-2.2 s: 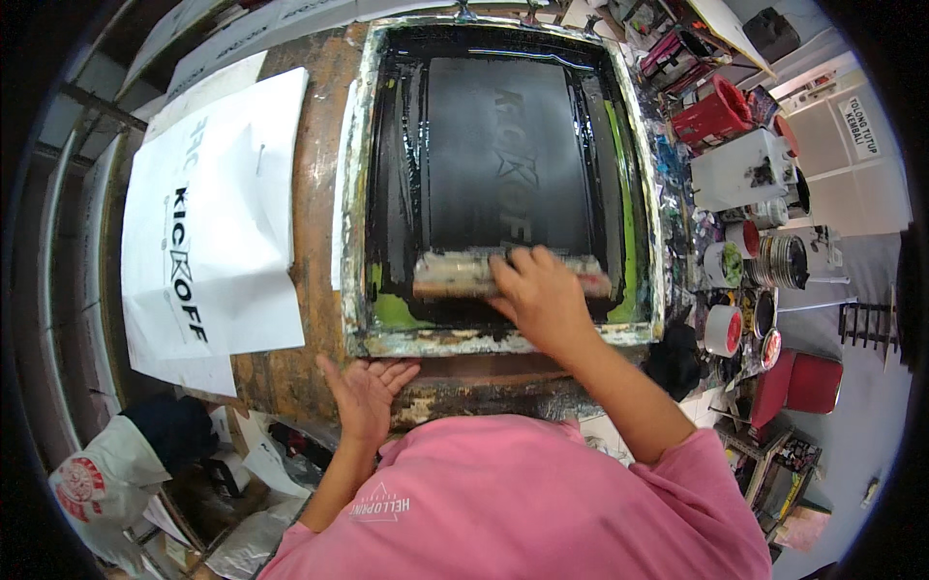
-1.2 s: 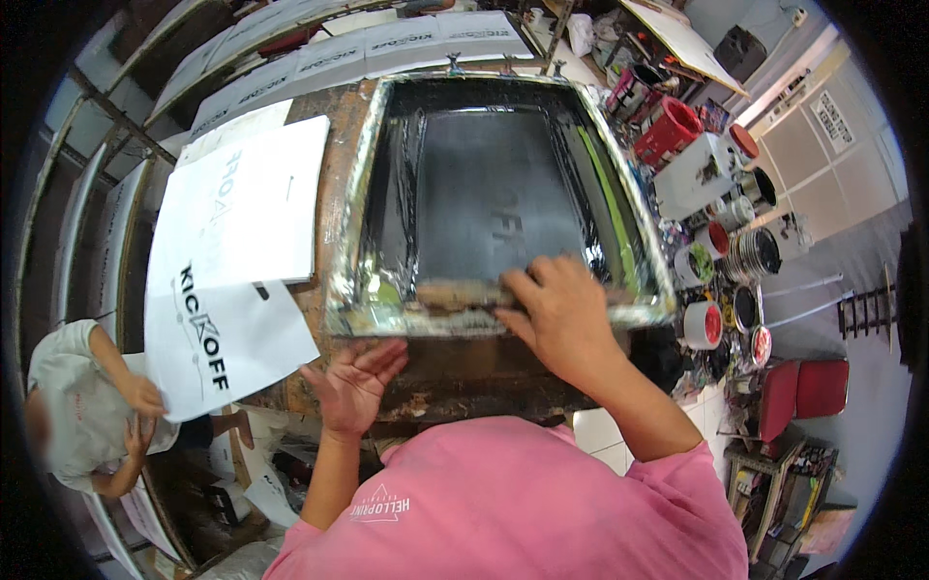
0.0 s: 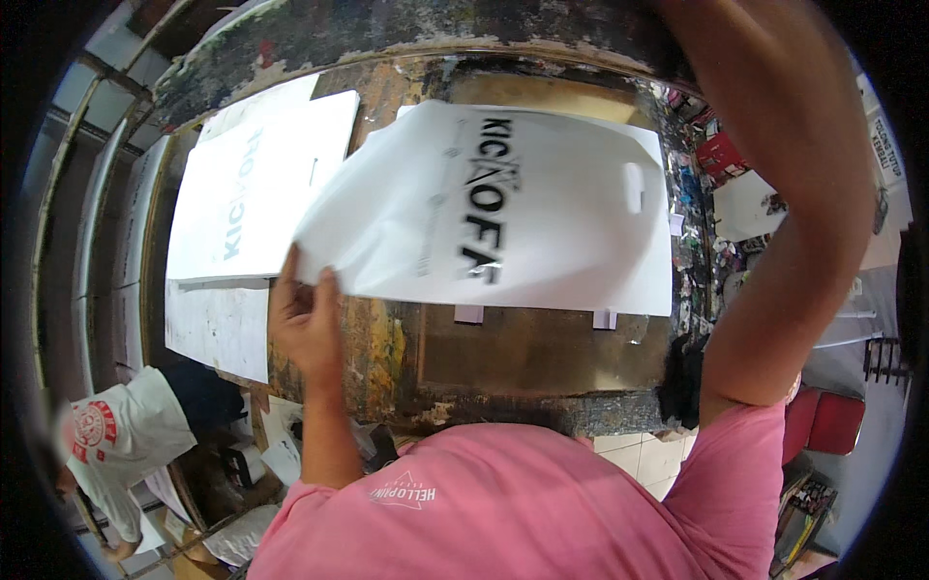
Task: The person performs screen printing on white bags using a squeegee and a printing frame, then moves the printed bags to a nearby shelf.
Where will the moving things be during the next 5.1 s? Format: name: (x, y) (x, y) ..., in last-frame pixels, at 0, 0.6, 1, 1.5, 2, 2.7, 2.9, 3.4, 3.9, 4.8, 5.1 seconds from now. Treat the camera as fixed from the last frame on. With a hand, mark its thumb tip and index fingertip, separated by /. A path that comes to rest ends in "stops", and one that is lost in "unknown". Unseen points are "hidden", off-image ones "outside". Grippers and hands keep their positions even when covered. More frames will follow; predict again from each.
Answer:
wooden squeegee: hidden hidden (568, 291) (537, 94) (538, 271) (547, 222) (522, 41) hidden hidden (551, 44) (536, 308)
ink-stained screen printing frame: (436, 29) (554, 77) (533, 209) (525, 202) (527, 211) (547, 222) (524, 117) (469, 46) (448, 20) (460, 99) (510, 220)
white KICKOFF bag: (486, 207) (281, 262) (274, 265) (274, 265) (274, 265) (274, 265) (274, 265) (274, 265) (274, 265) hidden hidden
white KICKOFF bag: hidden (545, 279) (545, 279) (545, 279) (545, 279) (545, 279) (545, 279) (529, 216) (370, 215) (246, 276) (246, 276)
left hand: (326, 273)/(295, 244) (199, 340)/(171, 335) (292, 365)/(383, 319) (354, 351)/(413, 350) (349, 348)/(410, 347) (275, 383)/(350, 284) (449, 307)/(395, 250) (475, 268)/(428, 218) (225, 280)/(207, 255) (263, 315)/(221, 292) (313, 350)/(403, 311)
right hand: outside/(699, 6) outside/(647, 30) (571, 293)/(563, 253) (521, 102)/(524, 86) (526, 289)/(526, 257) (543, 252)/(592, 218) (559, 23)/(616, 80) outside outside (618, 73)/outside (545, 326)/(555, 292)

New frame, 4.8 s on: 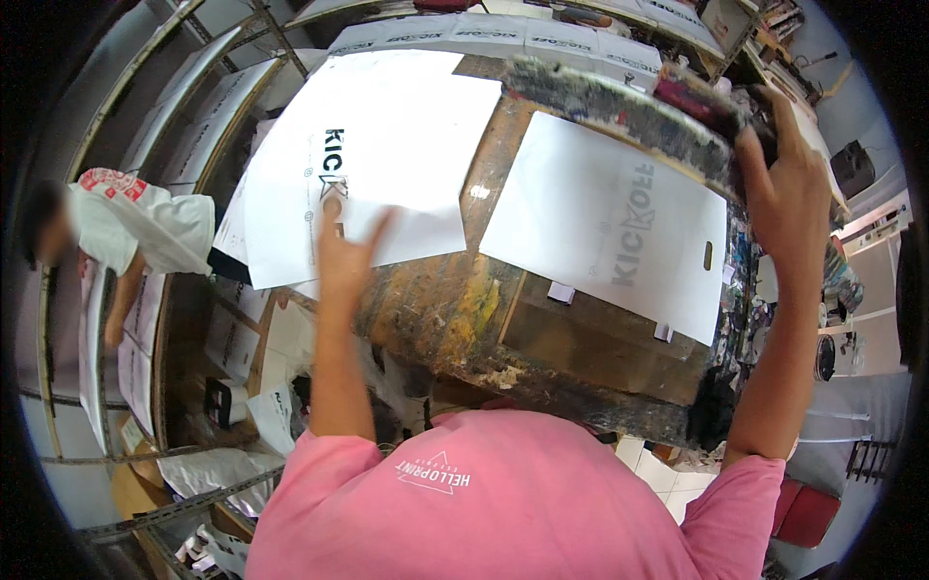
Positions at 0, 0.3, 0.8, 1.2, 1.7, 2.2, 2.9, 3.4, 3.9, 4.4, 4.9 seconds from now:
wooden squeegee: (714, 104) (632, 290) (622, 252) (640, 127) (635, 238) (691, 143) (709, 92) (717, 62) (700, 109) (605, 317) (638, 140)
ink-stained screen printing frame: (653, 113) (637, 212) (625, 219) (623, 216) (620, 215) (675, 172) (678, 89) (652, 83) (648, 121) (630, 221) (627, 227)
white KICKOFF bag: (610, 220) (610, 220) (610, 220) (610, 220) (610, 220) (610, 220) (648, 197) (461, 195) (376, 147) stops
left hand: (379, 227)/(333, 194) (439, 267)/(514, 268) (424, 302)/(480, 326) (422, 324)/(472, 322) (438, 318)/(494, 311) (526, 255)/(532, 185) (573, 202)/(555, 172) (300, 203)/(288, 186) (383, 203)/(362, 154) (430, 288)/(480, 311) (406, 309)/(461, 324)
right hand: (747, 131)/(763, 97) (638, 305)/(647, 282) (605, 267)/(614, 240) (631, 129)/(640, 125) (616, 242)/(631, 225) (717, 161)/(731, 145) (760, 66)/(764, 75) (751, 88)/(759, 73) (727, 135)/(745, 94) (586, 328)/(598, 302) (621, 141)/(632, 137)

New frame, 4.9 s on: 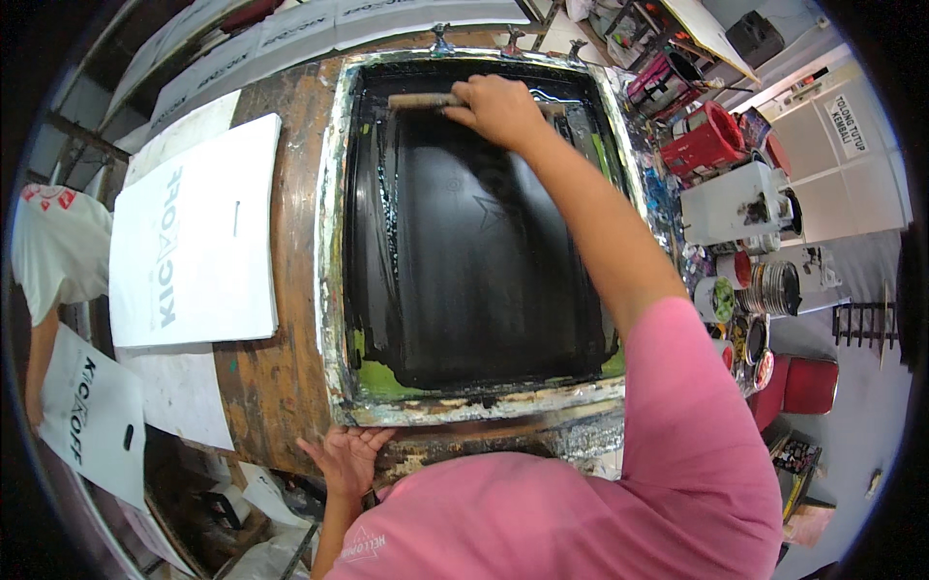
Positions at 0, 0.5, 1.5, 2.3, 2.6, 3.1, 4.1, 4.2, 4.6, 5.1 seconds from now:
wooden squeegee: (473, 104) (522, 402) hidden outside (520, 352) (473, 87) (501, 379) (503, 380) (491, 153) hidden
ink-stained screen printing frame: (486, 239) (509, 268) (411, 66) (357, 122) (445, 282) (467, 236) (431, 301) (428, 312) (429, 272) (576, 147)
white KICKOFF bag: hidden hidden (450, 339) (195, 289) (113, 423) (113, 423) hidden hidden hidden hidden
white KICKOFF bag: hidden hidden hidden (435, 347) (435, 347) (435, 347) (435, 347) (435, 347) (435, 347) (501, 272)
left hand: (290, 436)/(345, 429) (263, 456)/(331, 413) (385, 282)/(344, 238) (113, 376)/(91, 361) (249, 475)/(339, 386) (311, 411)/(375, 388) (301, 424)/(374, 376) (295, 432)/(374, 379) (409, 365)/(346, 313) (398, 284)/(355, 239)
right hand: (449, 116)/(464, 102) (495, 416)/(514, 382) unknown

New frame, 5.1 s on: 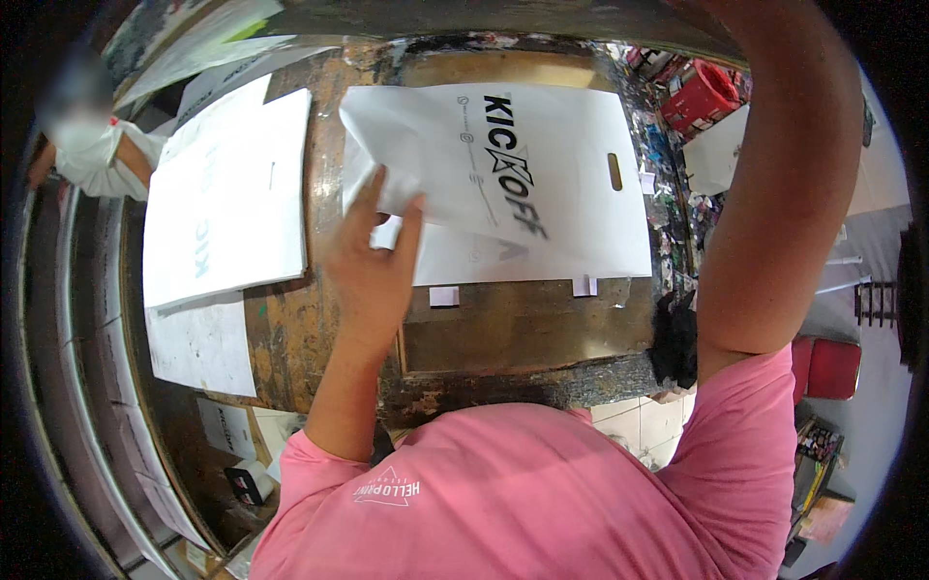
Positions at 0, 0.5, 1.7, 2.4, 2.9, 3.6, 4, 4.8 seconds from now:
wooden squeegee: hidden hidden (501, 224) (512, 245) (494, 75) hidden hidden hidden
ink-stained screen printing frame: (479, 14) (430, 21) (491, 184) (482, 177) (487, 143) (432, 3) (354, 7) outside
white KICKOFF bag: (496, 174) (353, 221) (215, 501) (215, 501) (215, 501) (215, 501) hidden hidden
white KICKOFF bag: hidden (540, 200) (540, 200) (540, 200) (540, 200) (489, 155) (275, 277) (170, 320)
left hand: (415, 206)/(379, 171) (218, 286)/(194, 260) (322, 364)/(378, 363) (326, 373)/(383, 341) (366, 371)/(349, 251) (368, 218)/(339, 184) (194, 351)/(169, 326) (318, 183)/(281, 181)
right hand: outside outside (488, 248)/(483, 212) (500, 260)/(511, 236) (503, 90)/(566, 60) outside outside outside

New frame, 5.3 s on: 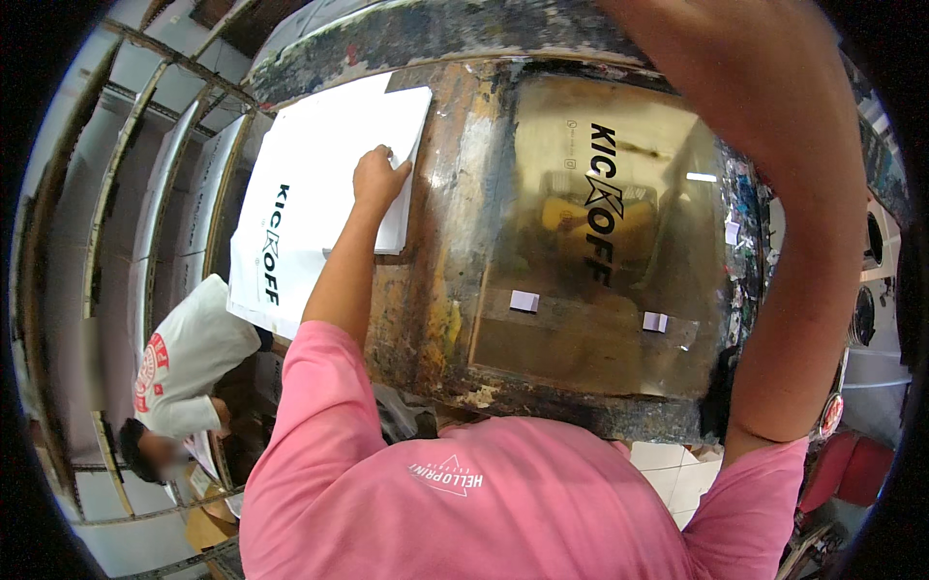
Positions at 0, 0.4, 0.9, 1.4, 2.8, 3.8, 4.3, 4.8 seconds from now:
wooden squeegee: hidden outside outside hidden hidden hidden hidden (548, 55)
ink-stained screen printing frame: (537, 26) (570, 31) (570, 9) (634, 52) (649, 27) (599, 73) (573, 93) (576, 117)
bunch of white bags: (348, 174) (341, 166) (326, 156) (527, 183) (598, 207) (587, 206) (591, 205) (573, 227)
left hand: (407, 163)/(387, 160) (395, 153)/(396, 157) (381, 139)/(377, 140) (645, 177)/(641, 174) (630, 166)/(621, 106) (452, 175)/(443, 171) (463, 178)/(455, 167) (356, 258)/(419, 171)
right hand: outside/(665, 19) outside/(668, 25) outside/(670, 11) outside outside/(756, 38) outside outside (552, 56)/(622, 75)

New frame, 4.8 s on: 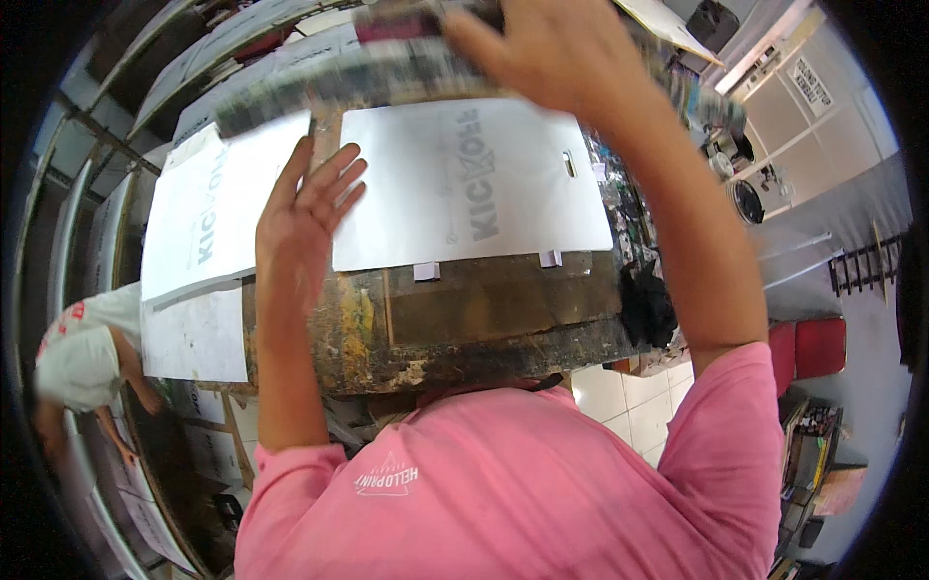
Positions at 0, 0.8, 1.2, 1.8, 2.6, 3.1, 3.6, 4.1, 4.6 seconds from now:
wooden squeegee: (443, 23) (472, 75) (477, 142) (505, 264) hidden hidden outside (501, 169) (492, 250)
ink-stained screen printing frame: (464, 65) (473, 168) (474, 176) (487, 174) (449, 23) outside outside (464, 135) (474, 173)
white KICKOFF bag: hidden hidden hidden hidden (476, 172) (468, 148) (340, 200) (217, 222) (217, 222)
left hand: (288, 194)/(327, 144) (325, 325)/(385, 330) (315, 329)/(378, 332) (314, 306)/(383, 302) (446, 270)/(392, 226) (441, 185)/(404, 162) (215, 259)/(200, 236) (236, 286)/(346, 229) (318, 320)/(385, 314)
right hand: (448, 20)/(498, 34) (457, 81)/(452, 68) (454, 154)/(463, 139) (477, 282)/(492, 258) outside/(534, 5) outside outside (487, 187)/(499, 142) (479, 274)/(473, 240)

